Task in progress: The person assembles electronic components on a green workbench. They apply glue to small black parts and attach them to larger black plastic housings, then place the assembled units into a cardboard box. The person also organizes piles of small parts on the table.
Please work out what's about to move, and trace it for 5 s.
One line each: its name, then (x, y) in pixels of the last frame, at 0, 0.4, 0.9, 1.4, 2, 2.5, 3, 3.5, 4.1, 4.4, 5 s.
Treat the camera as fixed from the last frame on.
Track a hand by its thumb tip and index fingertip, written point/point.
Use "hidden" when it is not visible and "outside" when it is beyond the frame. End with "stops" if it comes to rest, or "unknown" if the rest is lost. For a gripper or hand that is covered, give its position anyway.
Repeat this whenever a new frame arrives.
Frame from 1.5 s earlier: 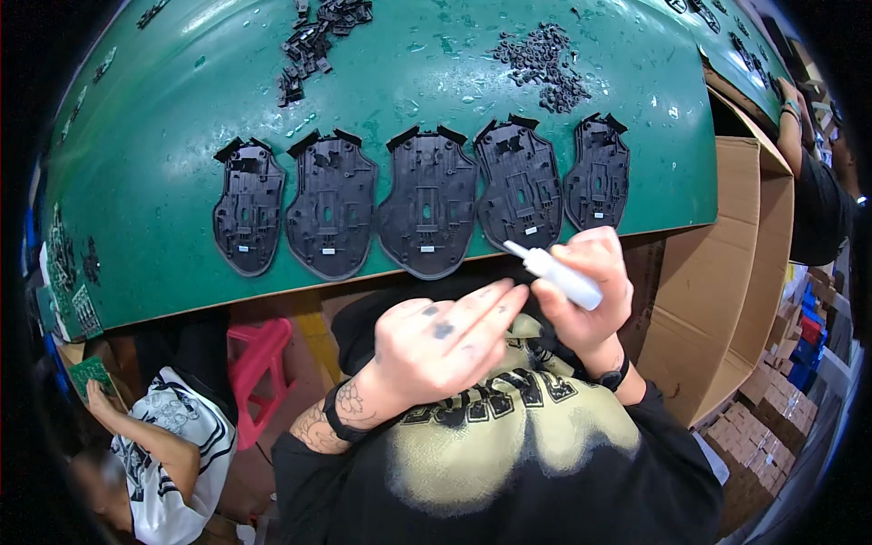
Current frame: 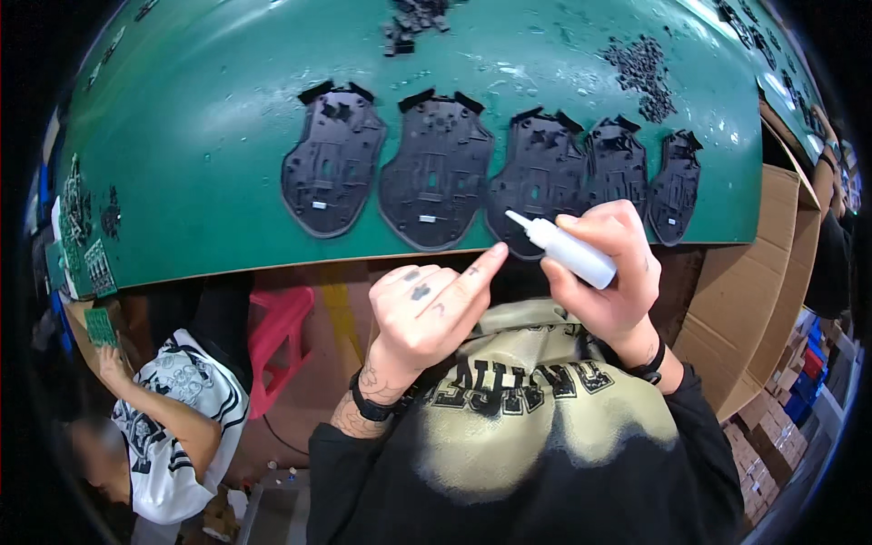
small white glue bottle: (568, 252) (511, 249) (516, 250) (521, 243) (396, 221) (377, 228) (445, 147) (722, 85) (751, 70) stops
black plastic mouse housing: (332, 161) (332, 161) (332, 161) (332, 161) (332, 161) (332, 161) (332, 161) (326, 164) (300, 156) (292, 177) (298, 157)
left hand: (473, 272)/(498, 242) (427, 265)/(438, 234) (437, 267)/(450, 236) (430, 267)/(440, 234) (360, 254)/(352, 223) (343, 256)/(331, 224) (300, 256)/(286, 224) (332, 140)/(311, 89) (283, 109)/(257, 88) (271, 136)/(234, 111) (261, 123)/(243, 97)
right hand: (543, 260)/(561, 218) (491, 259)/(489, 217) (500, 260)/(497, 219) (496, 254)/(495, 208) (392, 240)/(358, 193) (370, 243)/(337, 200) (431, 169)/(431, 102) (716, 91)/(723, 76) outside outside outside

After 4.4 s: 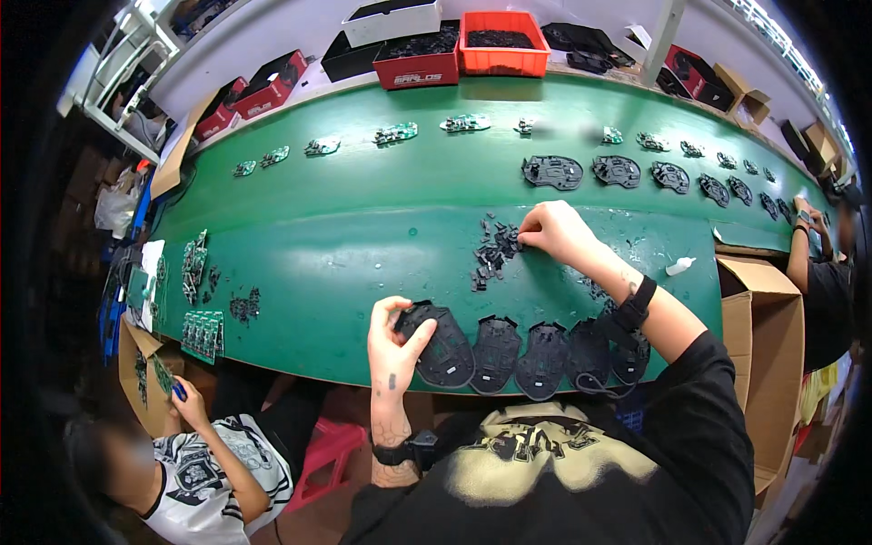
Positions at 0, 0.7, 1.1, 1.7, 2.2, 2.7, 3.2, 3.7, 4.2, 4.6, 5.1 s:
black plastic mouse housing: (439, 346) (443, 336) (444, 333) (456, 318) (488, 293) (524, 251) (538, 250) (545, 247) (522, 199) (485, 163) (589, 198)
left hand: (432, 322)/(407, 299) (428, 314)/(413, 292) (423, 318)/(406, 292) (437, 315)/(421, 283) (480, 294)/(460, 267) (505, 246)/(495, 214) (520, 243)/(509, 211) (536, 237)/(526, 204) (504, 188)/(492, 169) (466, 159)/(452, 152) (611, 358)/(629, 355)
right hand: (523, 238)/(526, 233) (526, 238)/(525, 233) (507, 248)/(507, 242) (509, 249)/(503, 244) (504, 276)/(506, 266) (532, 235)/(534, 230) (549, 234)/(549, 227) (557, 224)/(547, 215) (585, 229)/(595, 183) (611, 258)/(620, 209) (581, 197)/(588, 165)

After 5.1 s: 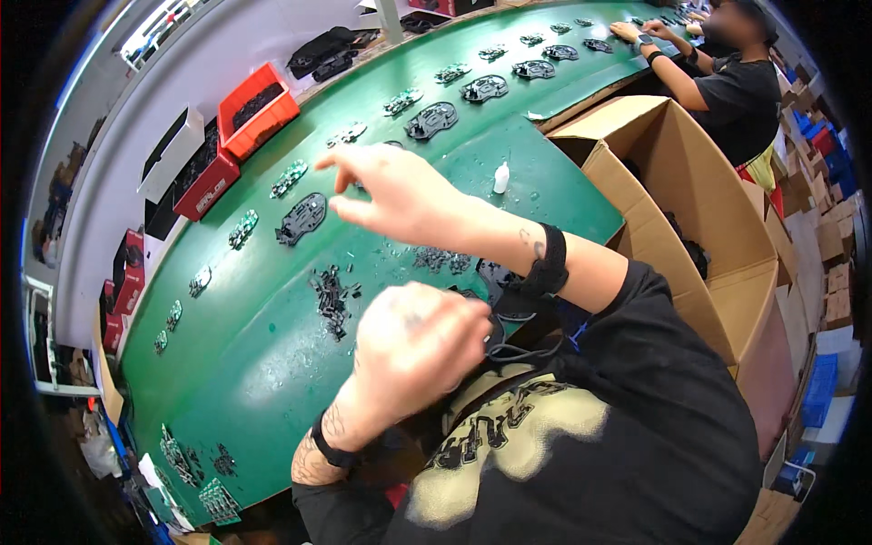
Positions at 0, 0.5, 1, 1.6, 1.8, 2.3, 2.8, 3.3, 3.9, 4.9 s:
black plastic mouse housing: (387, 385) (387, 385) (387, 385) (387, 385) (387, 385) (387, 385) (387, 385) (385, 383) (345, 391) (323, 362)
left hand: (463, 324)/(471, 312) (527, 344)/(507, 343) (443, 329)/(428, 284) (540, 304)/(525, 298) (525, 299)/(513, 298) (548, 321)/(538, 313) (407, 329)/(406, 305) (384, 375)/(361, 347) (337, 380)/(316, 363) (335, 356)/(298, 339)
right hand: (339, 208)/(326, 177) (419, 422)/(419, 415) (284, 341)/(294, 321) (318, 220)/(338, 215) (343, 231)/(359, 224) (352, 277)/(359, 278) (403, 227)/(401, 231) (537, 215)/(527, 220) (398, 295)/(404, 288) (339, 320)/(333, 317)

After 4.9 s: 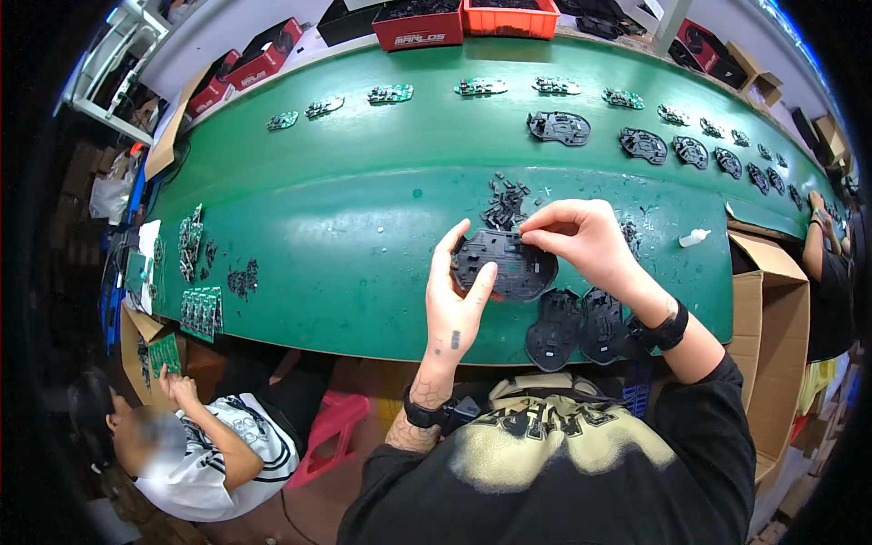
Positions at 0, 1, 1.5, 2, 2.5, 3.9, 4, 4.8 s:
black plastic mouse housing: (505, 266) (450, 156) (490, 141) (502, 129) (530, 132) stops
black plastic mouse housing: (553, 330) (553, 330) (553, 330) (553, 330) (545, 330) (406, 140) (405, 139) (426, 139)
black plastic mouse housing: (602, 327) (602, 327) (602, 327) (602, 327) (602, 327) (602, 327) (602, 327) (570, 306)
left hand: (494, 264)/(464, 221) (432, 147)/(415, 134) (470, 138)/(443, 120) (479, 145)/(467, 128) (548, 316)/(555, 283) (389, 135)/(369, 138) (386, 134)/(365, 137) (561, 292)/(554, 264)
right hand: (531, 238)/(524, 230) (538, 220)/(536, 210) (531, 238)/(534, 232) (541, 234)/(541, 226) (625, 305)/(624, 290) (530, 202)/(529, 199) (528, 201)/(529, 199) (607, 300)/(608, 288)

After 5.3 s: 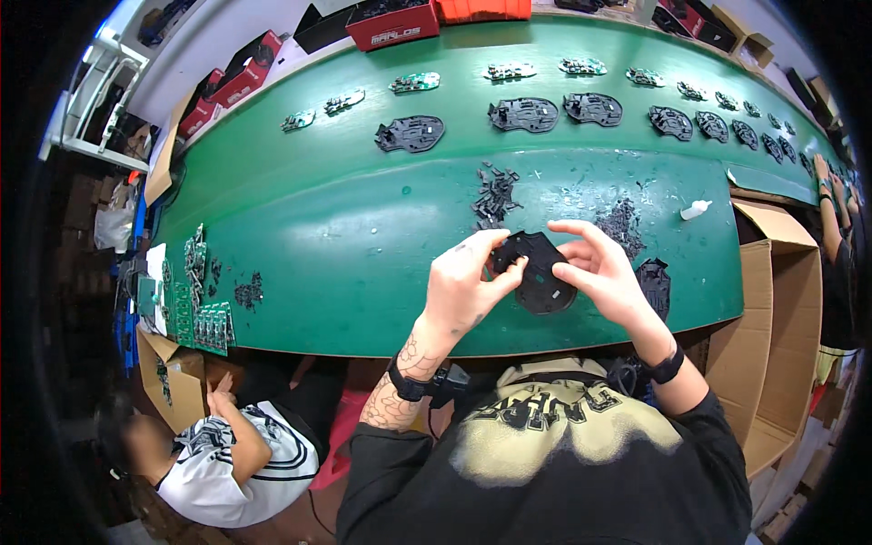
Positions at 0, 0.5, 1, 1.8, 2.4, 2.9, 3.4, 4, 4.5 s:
black plastic mouse housing: (537, 271) (398, 190) (353, 142) (367, 139) stops
black plastic mouse housing: (653, 290) (653, 290) (653, 290) (658, 300) (611, 276) (535, 270) (307, 164) (304, 157) (304, 157)
pile of tiny black parts: (621, 226) (621, 226) (621, 226) (621, 226) (621, 226) (621, 226) (621, 226) (601, 229) (600, 222)
pile of black plastic clips: (495, 196) (495, 196) (495, 196) (495, 196) (495, 196) (495, 196) (495, 196) (495, 196) (473, 190)
left hand: (521, 265)/(506, 233) (375, 184)/(357, 176) (337, 145)/(321, 153) (643, 281)/(648, 255) (588, 267)/(580, 248) (520, 250)/(510, 224) (291, 163)/(279, 168) (403, 197)/(400, 172) (505, 246)/(496, 204)
right hand: (554, 272)/(549, 226) (518, 180)/(522, 171) (528, 187)/(534, 183) (680, 295)/(681, 291) (614, 274)/(616, 254) (545, 264)/(535, 251) (669, 261)/(664, 252) (585, 271)/(623, 217) (583, 228)/(621, 175)

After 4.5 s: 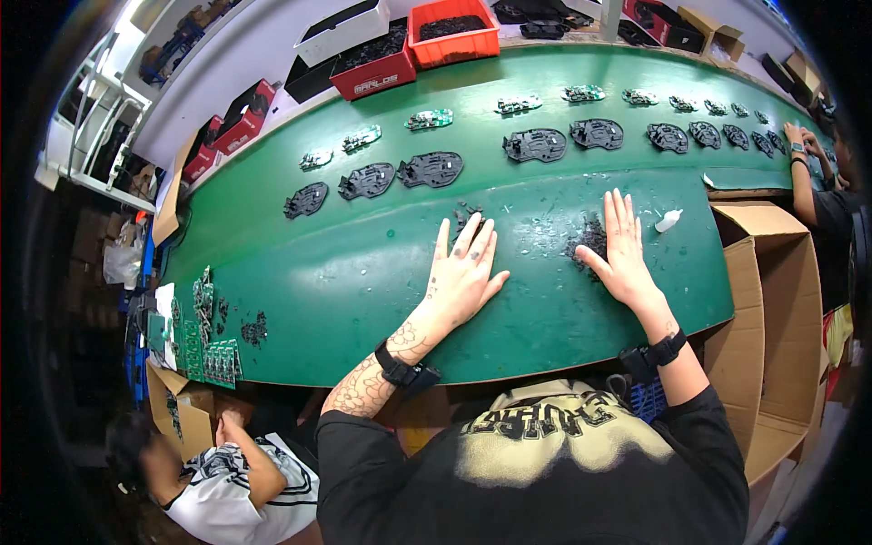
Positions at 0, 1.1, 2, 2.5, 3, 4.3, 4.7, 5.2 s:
pile of tiny black parts: (591, 244) (577, 249) (565, 252) (565, 252) (565, 252) (554, 256) (549, 254) (547, 254)
pile of black plastic clips: (469, 225) (456, 242) (452, 237) (459, 255) hidden (439, 254) stops
left hand: (503, 276)/(492, 237) (567, 301)/(543, 241) (474, 240)/(459, 192) (470, 302)/(450, 232) (486, 256)/(502, 238) (549, 293)/(527, 227) (539, 297)/(520, 232) (540, 282)/(527, 226)
right hand: (577, 252)/(609, 196) (624, 278)/(642, 240) (614, 281)/(631, 243) (611, 282)/(628, 245) (587, 292)/(612, 243) (550, 286)/(576, 224) (544, 288)/(571, 226) (538, 289)/(565, 229)

